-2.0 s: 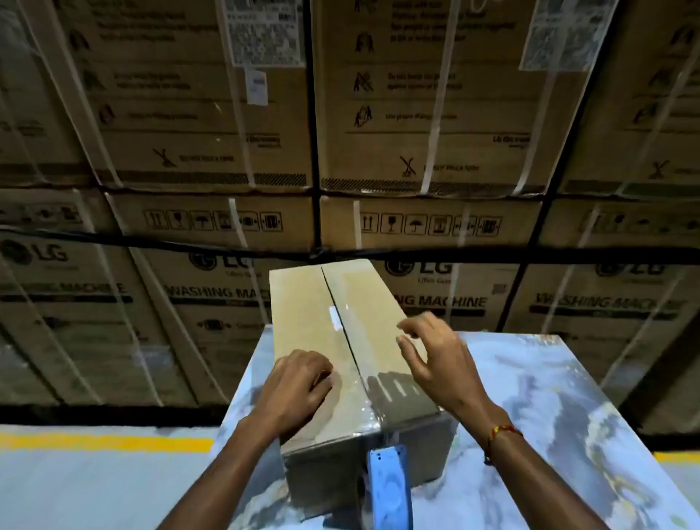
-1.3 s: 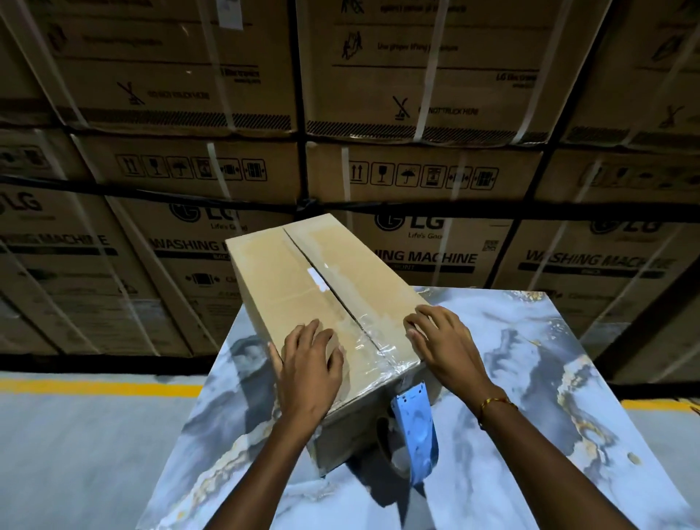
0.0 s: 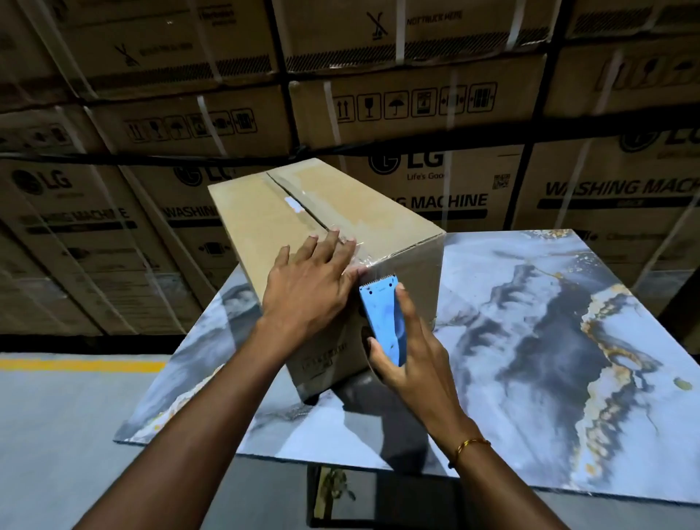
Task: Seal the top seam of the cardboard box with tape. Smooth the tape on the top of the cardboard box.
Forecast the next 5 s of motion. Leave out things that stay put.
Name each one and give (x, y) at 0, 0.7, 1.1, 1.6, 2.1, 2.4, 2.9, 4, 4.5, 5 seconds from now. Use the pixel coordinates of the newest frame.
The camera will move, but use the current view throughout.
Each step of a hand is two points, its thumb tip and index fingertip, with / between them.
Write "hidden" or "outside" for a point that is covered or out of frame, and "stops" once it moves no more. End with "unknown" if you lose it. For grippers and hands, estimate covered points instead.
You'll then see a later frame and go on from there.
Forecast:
small brown cardboard box: (328, 273) (337, 300) (336, 301) (321, 301) (320, 299) (321, 297) (318, 295) (323, 291) (319, 293) (316, 289)
blue tape dispenser with clear tape roll: (383, 328) (373, 385) (371, 381) (412, 415) (442, 417) (451, 422) (441, 425) stops
left hand: (359, 265)/(351, 234) (345, 299)/(348, 245) (344, 298)/(347, 246) (320, 303)/(330, 245) (314, 297)/(315, 249) (313, 296)/(314, 248) (312, 293)/(312, 246) (305, 296)/(315, 243) (302, 279)/(301, 244) (271, 252)/(273, 241)
right hand: (370, 344)/(400, 283) (363, 380)/(385, 322) (361, 360)/(370, 309) (398, 376)/(418, 369) (446, 363)/(462, 397) (451, 362)/(455, 354) (343, 309)/(342, 309) (330, 293)/(338, 313) (341, 301)/(366, 310) (318, 268)/(340, 250)

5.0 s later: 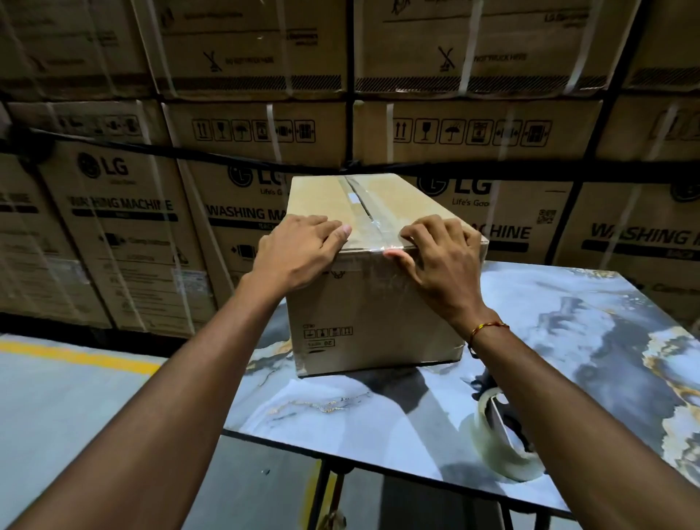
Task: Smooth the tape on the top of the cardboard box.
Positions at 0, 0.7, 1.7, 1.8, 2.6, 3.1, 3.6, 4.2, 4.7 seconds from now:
left hand: (346, 224)/(339, 222) (344, 223)/(339, 220) (344, 224)/(341, 223) (347, 226)/(344, 223) (405, 222)/(392, 225) (381, 246)/(369, 225) (384, 249)/(378, 223) (376, 293)/(370, 227) (389, 291)/(364, 235)
right hand: (390, 246)/(408, 236) (388, 251)/(400, 237) (388, 280)/(398, 227) (393, 275)/(408, 226) (406, 275)/(409, 223) (411, 273)/(411, 222) (406, 244)/(412, 233) (400, 288)/(408, 232) (409, 295)/(411, 231)

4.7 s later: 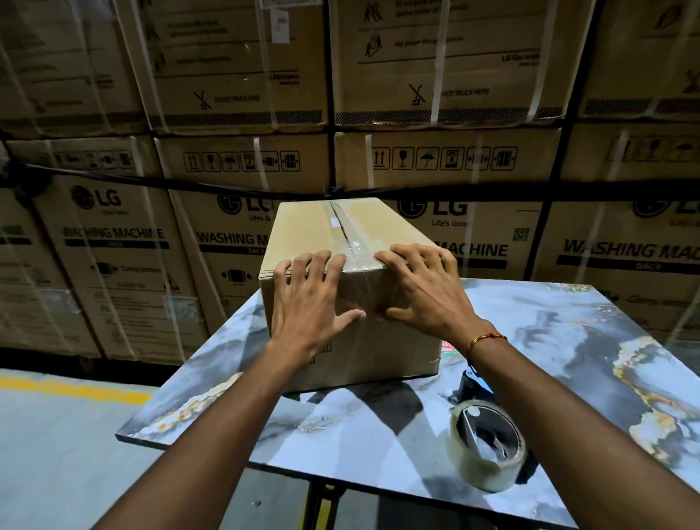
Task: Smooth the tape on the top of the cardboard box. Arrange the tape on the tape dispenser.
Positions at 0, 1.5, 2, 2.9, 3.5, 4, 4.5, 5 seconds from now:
blue tape dispenser with clear tape roll: (489, 437) (489, 437) (489, 437) (481, 431) (474, 413) (477, 415) (469, 404) (465, 404)
left hand: (363, 310)/(338, 259) (347, 236)/(334, 229) (411, 349)/(410, 349) (470, 387)/(437, 419) (437, 394)/(425, 395) (449, 425)/(434, 436) (444, 405)/(429, 417) (428, 404)/(435, 416)
right hand: (383, 314)/(382, 254) (389, 302)/(382, 251) (481, 357)/(479, 350) (513, 442)/(524, 455) (522, 450)/(527, 384) (506, 476)/(512, 414) (475, 467)/(500, 438) (498, 449)/(503, 443)

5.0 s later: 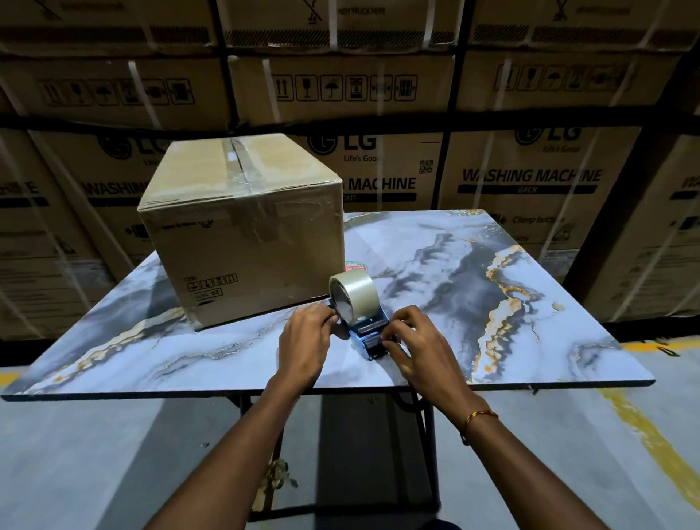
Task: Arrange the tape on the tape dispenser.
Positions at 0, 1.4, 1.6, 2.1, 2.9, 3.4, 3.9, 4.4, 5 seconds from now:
blue tape dispenser with clear tape roll: (360, 311) (367, 314) (367, 314) (366, 315) (369, 302) stops
left hand: (330, 318)/(337, 326) (328, 329)/(344, 304) (330, 329)/(346, 300) (356, 348)/(348, 355) (343, 335)/(360, 305) (356, 336)/(364, 329) (346, 339)/(341, 342) (376, 357)/(372, 358) (374, 344)/(371, 352)
right hand: (385, 341)/(388, 336) (398, 371)/(403, 377) (402, 375)/(406, 380) (397, 380)/(401, 375) (397, 360)/(394, 358) (395, 362)/(395, 363) (396, 361)/(396, 362) (395, 361)/(392, 360) (401, 354)/(398, 341)

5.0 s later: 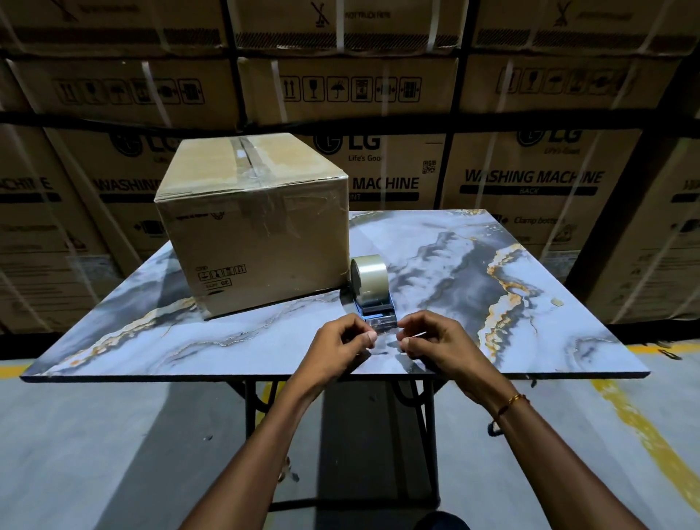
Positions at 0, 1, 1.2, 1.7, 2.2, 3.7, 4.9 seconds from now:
left hand: (376, 333)/(374, 341) (379, 337)/(374, 342) (376, 337)/(373, 344) (379, 336)/(371, 343) (379, 340)/(371, 345) (377, 343)/(360, 326) (378, 352)/(359, 324)
right hand: (402, 343)/(400, 330) (402, 336)/(401, 343) (402, 336)/(402, 341) (397, 328)/(404, 338) (397, 334)/(420, 322) (388, 338)/(407, 321) (396, 335)/(410, 325)

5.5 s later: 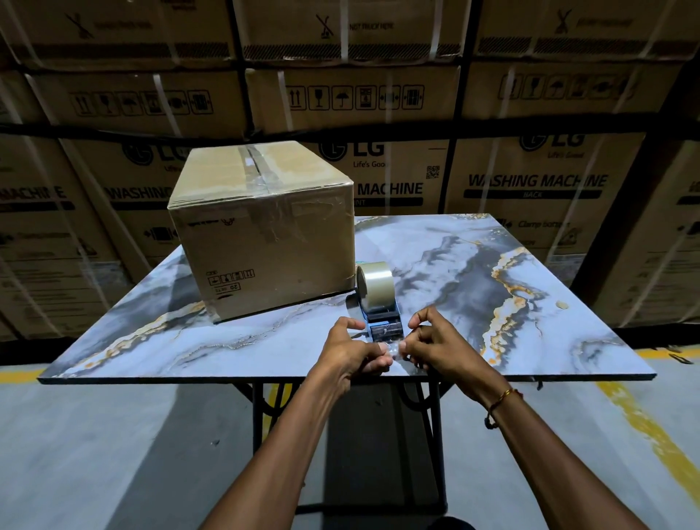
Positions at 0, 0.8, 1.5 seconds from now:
left hand: (384, 352)/(366, 329) (364, 354)/(369, 341) (374, 317)/(378, 317)
right hand: (400, 344)/(411, 329) (416, 335)/(417, 329) (404, 317)/(410, 316)

